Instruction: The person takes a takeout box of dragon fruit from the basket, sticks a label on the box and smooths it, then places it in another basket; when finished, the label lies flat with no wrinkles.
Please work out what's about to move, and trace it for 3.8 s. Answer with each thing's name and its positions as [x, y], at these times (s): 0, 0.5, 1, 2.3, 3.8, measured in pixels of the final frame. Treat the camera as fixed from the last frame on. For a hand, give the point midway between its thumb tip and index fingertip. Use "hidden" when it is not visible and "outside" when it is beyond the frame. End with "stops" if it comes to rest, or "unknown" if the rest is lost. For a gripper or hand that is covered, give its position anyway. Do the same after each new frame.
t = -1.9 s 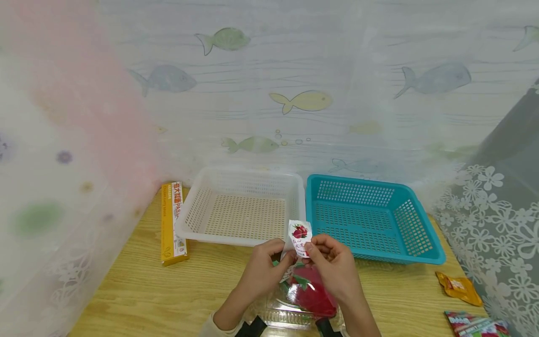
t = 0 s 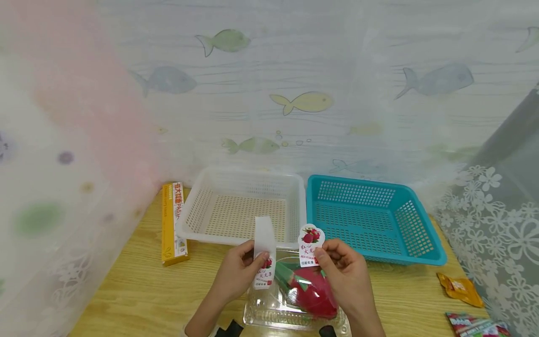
white label backing strip with a sticker: [264, 253] [248, 259] [231, 261] [223, 273] [217, 283]
left hand: [267, 250] [251, 257] [234, 256] [226, 268] [216, 282]

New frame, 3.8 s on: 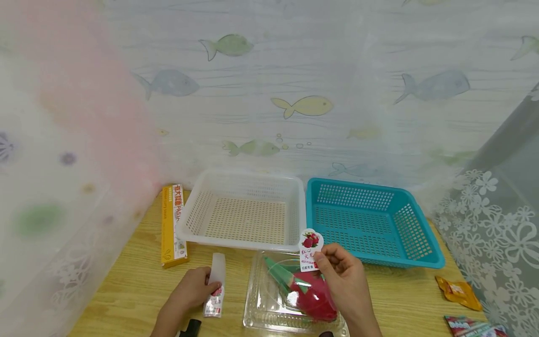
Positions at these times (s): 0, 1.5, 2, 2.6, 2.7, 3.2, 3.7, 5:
left hand: [215, 284] [215, 284] [219, 283] [224, 278] [225, 276] [232, 266] [245, 265] [292, 250]

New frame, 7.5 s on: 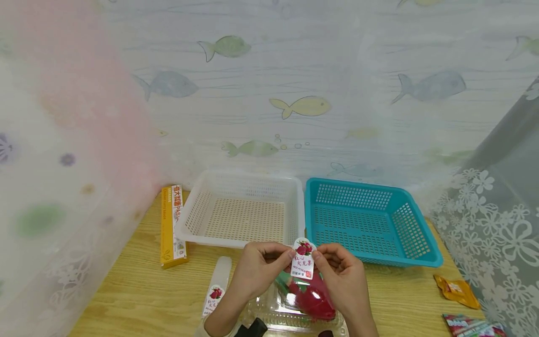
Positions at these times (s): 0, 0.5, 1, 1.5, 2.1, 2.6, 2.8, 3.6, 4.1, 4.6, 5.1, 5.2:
dragon fruit sticker label: [303, 258] [302, 261] [301, 263] [301, 266] [300, 268] [299, 271] [298, 272] [298, 276] stops
left hand: [294, 253] [293, 257] [293, 260] [292, 264] [291, 267] [289, 270] [289, 271] [289, 276] stops
right hand: [312, 251] [309, 254] [308, 257] [307, 259] [305, 262] [304, 266] [303, 267] [303, 270] [303, 273] stops

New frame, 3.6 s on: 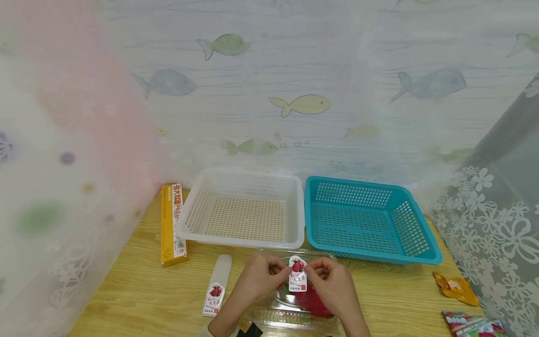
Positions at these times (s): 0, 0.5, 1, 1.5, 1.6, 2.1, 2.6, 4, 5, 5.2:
right hand: [302, 268] [302, 271] [302, 272] [302, 273] [302, 273] [302, 274] [303, 275] [302, 275] [302, 280] [301, 282]

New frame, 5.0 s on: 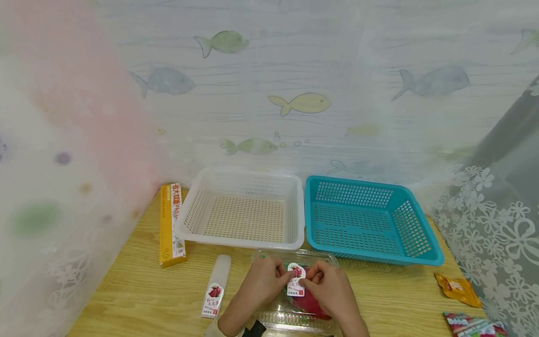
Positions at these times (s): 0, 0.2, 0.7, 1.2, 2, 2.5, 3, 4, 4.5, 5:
left hand: [288, 278] [288, 279] [286, 284] [289, 284] [291, 284] [291, 283] [288, 276] [274, 270] [271, 281] [268, 287]
right hand: [301, 281] [301, 283] [298, 279] [298, 279] [296, 281] [297, 286] [300, 280] [318, 268] [320, 276] [321, 285]

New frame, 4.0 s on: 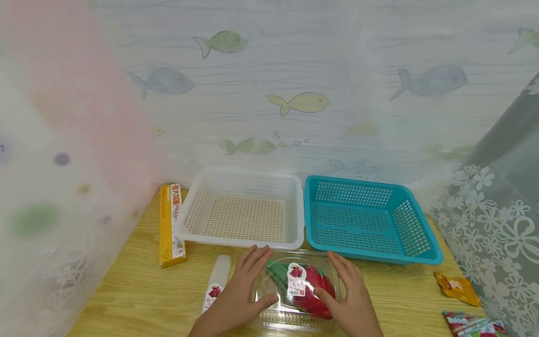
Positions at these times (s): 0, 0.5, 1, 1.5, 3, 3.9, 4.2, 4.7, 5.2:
left hand: [274, 270] [271, 281] [268, 287] [264, 288] [265, 291] [269, 296] stops
right hand: [318, 267] [320, 275] [321, 284] [321, 289] [318, 293] stops

